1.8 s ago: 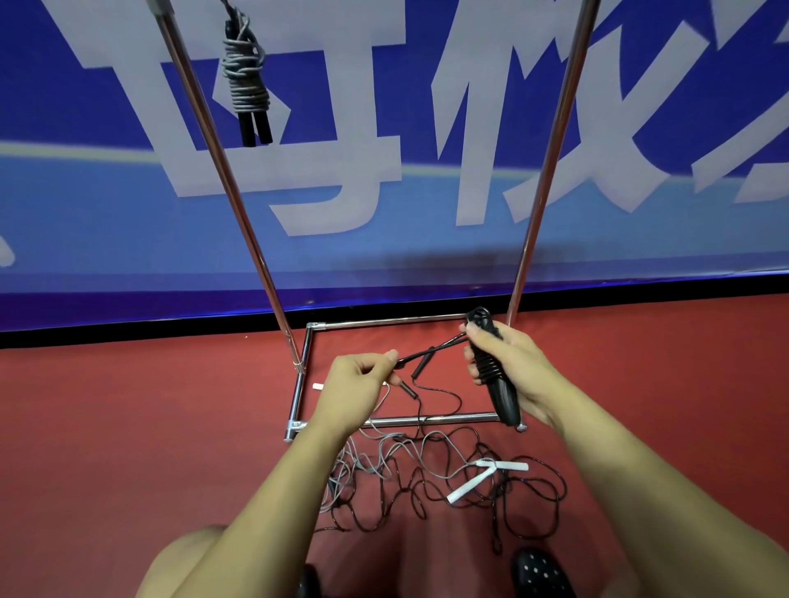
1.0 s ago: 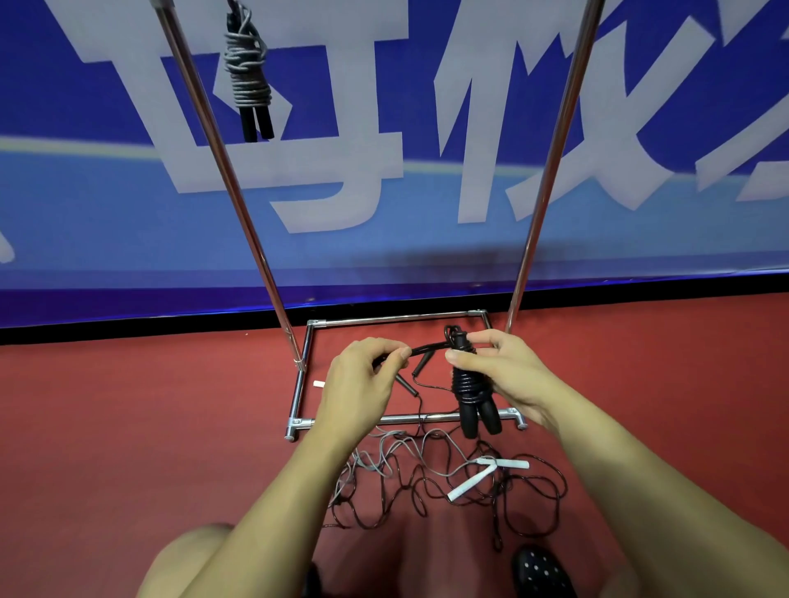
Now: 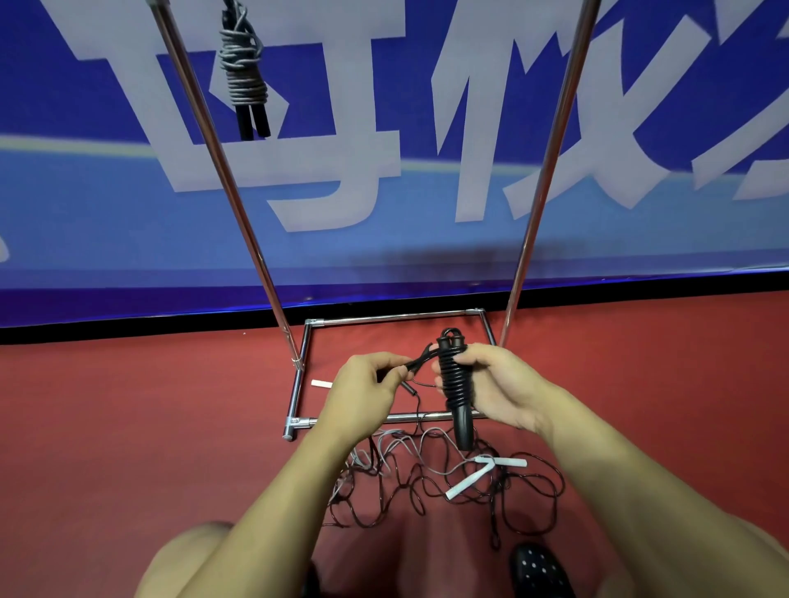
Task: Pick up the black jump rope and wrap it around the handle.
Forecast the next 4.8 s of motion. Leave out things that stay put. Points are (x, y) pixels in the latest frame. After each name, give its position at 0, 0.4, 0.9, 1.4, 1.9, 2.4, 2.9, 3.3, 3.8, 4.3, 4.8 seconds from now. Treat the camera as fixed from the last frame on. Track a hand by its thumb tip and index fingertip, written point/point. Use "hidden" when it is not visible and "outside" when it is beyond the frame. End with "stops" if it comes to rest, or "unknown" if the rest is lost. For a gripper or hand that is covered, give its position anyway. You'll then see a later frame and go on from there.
black jump rope: (456, 383) (458, 392) (460, 386) (489, 360) (487, 365) (468, 365) (462, 378) (451, 381) (461, 388) (472, 373) (486, 364)
left hand: (401, 367)/(414, 365) (417, 371)/(428, 368) (420, 370)/(429, 390) (431, 372)/(456, 408) (412, 365)/(425, 381) (401, 356)/(405, 356) (409, 360)/(418, 361) (403, 361)/(415, 360) (417, 372)/(428, 357) (412, 364)/(444, 410) (426, 370)/(437, 374)
right hand: (449, 360)/(435, 360) (425, 375)/(431, 358) (423, 377)/(422, 357) (456, 331)/(458, 324) (449, 344)/(457, 343) (454, 347)/(446, 349) (433, 356)/(434, 353) (438, 354)/(426, 361) (426, 371)/(420, 367) (440, 340)/(438, 352) (452, 325)/(449, 341)

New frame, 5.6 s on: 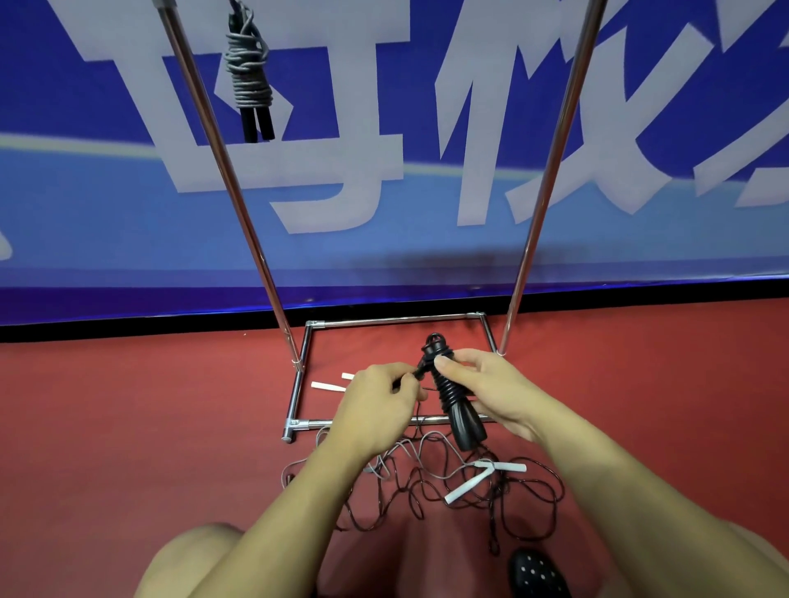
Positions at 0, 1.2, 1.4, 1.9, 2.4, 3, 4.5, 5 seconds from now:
black jump rope: (451, 391) (490, 359) (491, 356) (493, 361) (476, 363) (459, 380) (445, 383) (439, 395)
left hand: (404, 374)/(422, 396) (434, 371)/(480, 399) (437, 377)/(462, 381) (422, 374)/(426, 381) (418, 357)/(415, 371) (423, 366)/(424, 378) (404, 368)/(429, 388) (423, 362)/(428, 391)
right hand: (433, 362)/(430, 363) (459, 340)/(466, 340) (460, 338)/(468, 336) (459, 335)/(465, 343) (474, 319)/(451, 348) (442, 342)/(432, 360) (425, 367)/(430, 345) (421, 385)/(422, 352)

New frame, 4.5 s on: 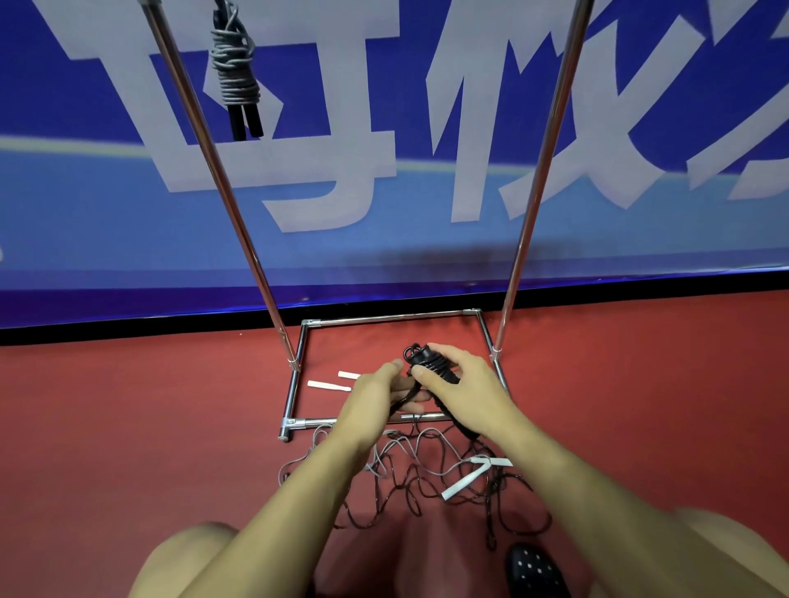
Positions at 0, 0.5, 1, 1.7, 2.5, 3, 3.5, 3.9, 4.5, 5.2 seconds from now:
black jump rope: (438, 380) (431, 392) (438, 385) (467, 351) (450, 372) (446, 374) (441, 384) (438, 386) (451, 359) (454, 384)
left hand: (396, 365)/(422, 385) (415, 360)/(421, 388) (419, 357)/(434, 380) (421, 364)/(446, 381) (417, 376)/(429, 371) (418, 380)/(425, 388) (409, 393)/(430, 386) (405, 377)/(428, 377) (401, 364)/(413, 377) (417, 364)/(419, 363)
right hand: (417, 364)/(423, 342) (413, 382)/(414, 349) (430, 346)/(397, 372) (467, 308)/(431, 328) (431, 344)/(428, 343) (426, 354)/(428, 344) (437, 350)/(425, 328) (424, 372)/(417, 364) (440, 348)/(433, 333) (425, 352)/(422, 340)

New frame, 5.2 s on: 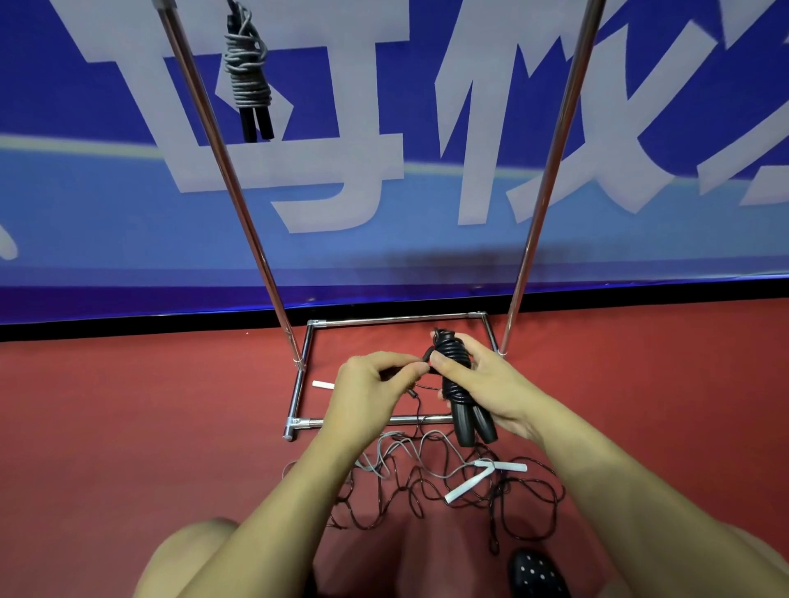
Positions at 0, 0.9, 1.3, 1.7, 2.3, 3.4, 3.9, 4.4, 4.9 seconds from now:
black jump rope: (459, 386) (455, 374) (451, 388) (452, 387) (446, 382) (460, 397) (457, 399) (451, 409) (450, 422)
left hand: (423, 366)/(425, 365) (437, 366)/(435, 332) (432, 369)/(435, 334) (420, 371)/(425, 335) (400, 347)/(395, 339) (418, 359)/(410, 358) (410, 347)/(424, 345) (403, 347)/(409, 347) (407, 350)/(406, 357)
right hand: (431, 354)/(428, 342) (445, 327)/(422, 336) (438, 335)/(415, 357) (439, 333)/(413, 364) (436, 335)/(413, 344) (438, 357)/(414, 367) (439, 354)/(412, 384) (438, 372)/(403, 398) (405, 376)/(408, 398)

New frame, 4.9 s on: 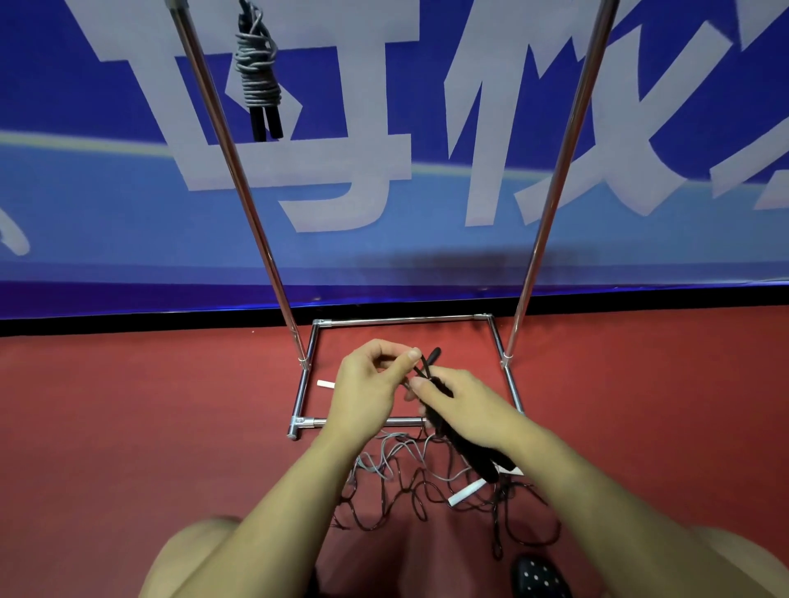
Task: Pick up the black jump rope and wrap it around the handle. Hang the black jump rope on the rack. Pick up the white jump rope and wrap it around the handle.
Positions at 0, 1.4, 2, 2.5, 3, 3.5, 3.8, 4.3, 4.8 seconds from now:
black jump rope: (455, 425) (365, 245) (313, 59) (333, 88) (313, 64) stops
white-handled jump rope with grey cord: (471, 488) (471, 488) (471, 488) (471, 488) (471, 488) (471, 488) (471, 488) (484, 404) (484, 405)
left hand: (413, 352)/(412, 358) (334, 149)/(379, 205) outside outside/(337, 32) (315, 143)/(301, 158) (397, 449)/(378, 441) (446, 490)/(431, 483) (475, 492)/(465, 485) (478, 492)/(473, 494)
right hand: (410, 377)/(413, 400) (340, 163)/(330, 178) outside outside/(300, 2) (358, 150)/(368, 127) (435, 465)/(441, 437) (483, 491)/(489, 472) (495, 470)/(500, 461) (504, 480)/(509, 481)

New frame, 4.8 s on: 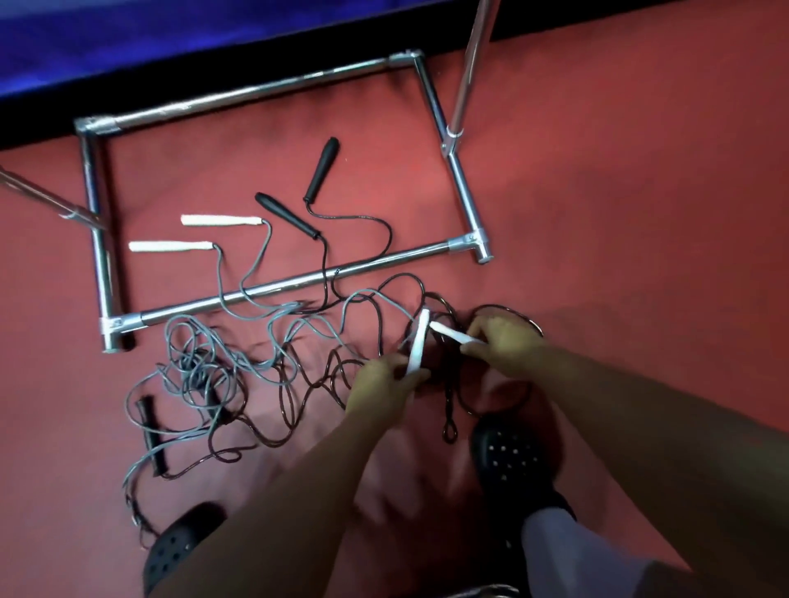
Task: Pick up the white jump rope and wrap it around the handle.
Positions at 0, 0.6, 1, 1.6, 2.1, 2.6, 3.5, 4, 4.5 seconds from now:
white-handled jump rope with grey cord: (430, 335) (280, 392) hidden hidden hidden hidden hidden hidden hidden
left hand: (424, 374)/(418, 379) (244, 471)/(310, 471) unknown

